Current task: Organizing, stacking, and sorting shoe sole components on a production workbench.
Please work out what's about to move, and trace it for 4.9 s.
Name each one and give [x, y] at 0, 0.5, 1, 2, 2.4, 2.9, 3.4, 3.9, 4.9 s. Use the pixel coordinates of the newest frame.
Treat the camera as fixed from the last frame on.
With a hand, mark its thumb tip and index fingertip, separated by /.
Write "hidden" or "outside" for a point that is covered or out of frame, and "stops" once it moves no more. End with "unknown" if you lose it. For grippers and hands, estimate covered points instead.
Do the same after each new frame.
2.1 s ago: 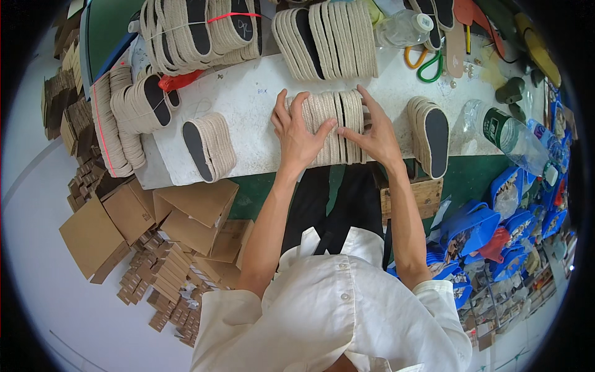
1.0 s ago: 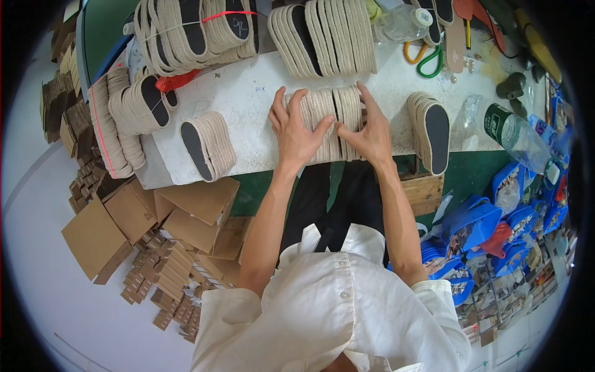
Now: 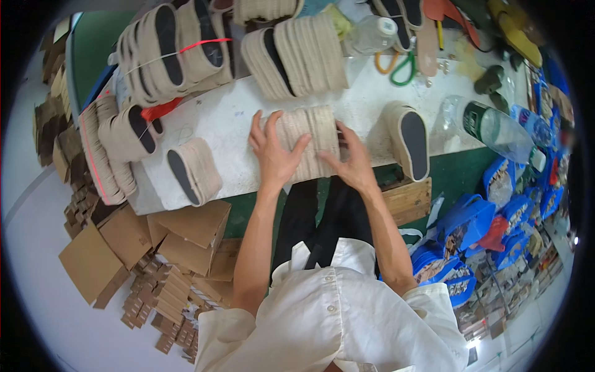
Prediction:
stack of jute-edged black soles: [307, 142] [306, 142] [314, 143] [297, 146] [323, 161] [335, 149] [336, 151] [344, 147] [328, 143]
stack of jute-edged black soles: [408, 140] [408, 140] [408, 140] [408, 140] [408, 140] [408, 140] [397, 142] [405, 179] [394, 151]
left hand: [307, 140]/[279, 114] [302, 140]/[274, 114] [302, 140]/[269, 114] [284, 152]/[264, 142] [293, 157]/[307, 141] [324, 175]/[296, 137] [325, 163]/[299, 133] [343, 164]/[307, 125] [325, 149]/[294, 134]
right hand: [319, 155]/[335, 122] [313, 158]/[333, 129] [397, 151]/[424, 131] [322, 153]/[333, 128] [338, 195]/[338, 163] [351, 184]/[365, 146] [393, 149]/[404, 118] [422, 201]/[402, 142] [418, 152]/[401, 148]

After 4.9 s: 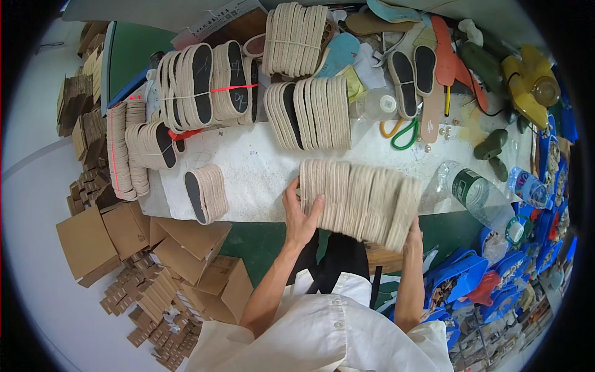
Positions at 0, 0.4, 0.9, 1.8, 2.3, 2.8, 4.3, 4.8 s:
stack of jute-edged black soles: [384, 208] [380, 192] [395, 190] stops
thick stack of jute-edged black soles: [308, 113] [308, 113] [308, 113] [327, 129] [293, 128] [297, 115] [294, 117] [293, 114]
single jute-edged black sole: hidden hidden hidden hidden hidden [330, 109] [362, 121] [342, 148]
left hand: [322, 198]/[299, 179] [313, 192]/[293, 176] [294, 188]/[283, 173] [322, 187]/[295, 142] [282, 158]/[262, 129] [307, 130]/[262, 109] [324, 124]/[273, 101] [322, 128]/[272, 105]
right hand: [409, 210]/[395, 203] [391, 199]/[409, 179] [404, 198]/[414, 185] [336, 133]/[328, 124] [314, 142]/[337, 109] [321, 132]/[337, 109] [360, 139]/[367, 121] [360, 151]/[344, 141]

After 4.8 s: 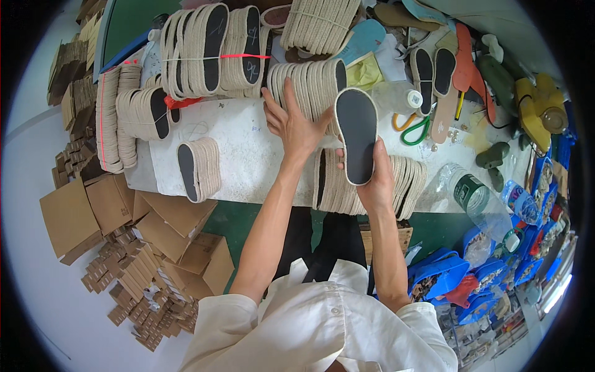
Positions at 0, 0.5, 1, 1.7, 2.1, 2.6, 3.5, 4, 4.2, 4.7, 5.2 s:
short stack of jute-edged black soles: [199, 169] [199, 169] [202, 166] [190, 166] [182, 166] [182, 166] [201, 166] [200, 171] stops
single jute-edged black sole: [357, 136] [300, 172] [272, 174] [201, 179] [207, 175] [216, 177] [274, 161] [276, 167] [287, 169] [313, 171] [298, 187]
single jute-edged black sole: hidden [188, 174] [189, 165] [181, 183] [194, 182] [201, 183] [192, 167] [187, 179] stops
left hand: [335, 112]/[286, 81] [287, 176]/[286, 165] [203, 171]/[177, 157] [196, 199]/[197, 167] [204, 186]/[205, 160] [213, 191]/[209, 162] [208, 175]/[183, 158] [261, 173]/[256, 143] [277, 166]/[275, 147] [279, 150]/[289, 129] [290, 175]/[288, 162]
right hand: [376, 142]/[360, 129] [303, 188]/[312, 161] [268, 195]/[267, 170] [202, 214]/[217, 173] [210, 204]/[225, 169] [218, 207]/[233, 173] [266, 189]/[282, 161] [280, 194]/[301, 162] [291, 196]/[313, 163] [340, 182]/[306, 175] [301, 207]/[302, 190]

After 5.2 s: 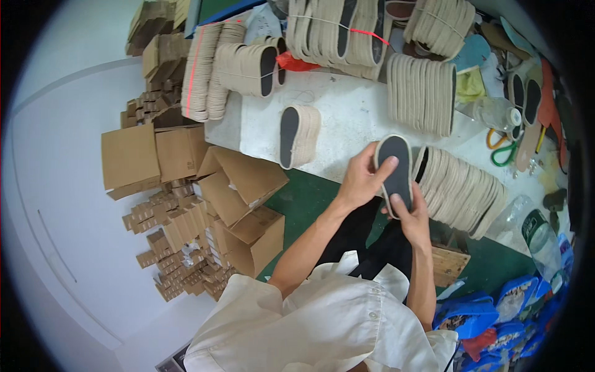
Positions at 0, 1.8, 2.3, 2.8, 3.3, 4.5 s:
thick stack of jute-edged black soles: [421, 95] [418, 107] [358, 143] [361, 161] [352, 160] [364, 122]
left hand: [393, 160]/[392, 148] [393, 118]/[370, 98] [348, 155]/[328, 127] [353, 203]/[325, 150] [326, 187]/[320, 146] [352, 147]/[343, 120]
right hand: [393, 196]/[395, 180] [434, 133]/[439, 114] [377, 165]/[393, 144] [378, 184]/[372, 162] [365, 180]/[375, 160] [351, 137]/[392, 104]

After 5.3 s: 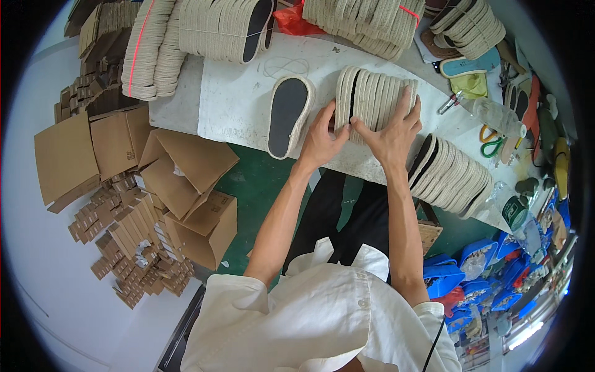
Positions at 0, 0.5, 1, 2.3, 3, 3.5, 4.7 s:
short stack of jute-edged black soles: [291, 115] [291, 115] [291, 115] [267, 111] [267, 109] hidden [260, 116]
left hand: [350, 128]/[338, 98] [350, 128]/[338, 99] [299, 152]/[277, 128] [292, 124]/[245, 107] [291, 128]/[255, 111] unknown
right hand: [357, 122]/[409, 90] [359, 122]/[411, 90] [355, 120]/[405, 88] [364, 119]/[413, 88] [369, 119]/[419, 87] unknown

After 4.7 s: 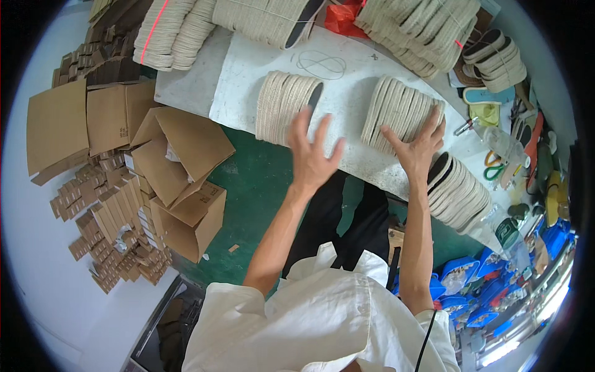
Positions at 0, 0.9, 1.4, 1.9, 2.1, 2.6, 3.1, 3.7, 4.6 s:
thick stack of jute-edged black soles: [402, 117] [399, 118] [397, 118] [397, 118] [396, 118] [397, 117] [396, 116] [394, 114] [382, 110]
left hand: [341, 141]/[327, 113] [369, 132]/[389, 112] [369, 131]/[392, 112] [398, 146]/[390, 111] [399, 150]/[389, 109] [399, 148]/[389, 109] [397, 146]/[389, 107] [380, 135]/[362, 90] [362, 126]/[347, 93]
right hand: [384, 130]/[438, 109] [382, 128]/[433, 108] [400, 140]/[434, 110] [403, 143]/[432, 110] [403, 143]/[431, 111] [403, 140]/[444, 116] [405, 141]/[446, 115] [406, 140]/[428, 129] [390, 142]/[418, 126]

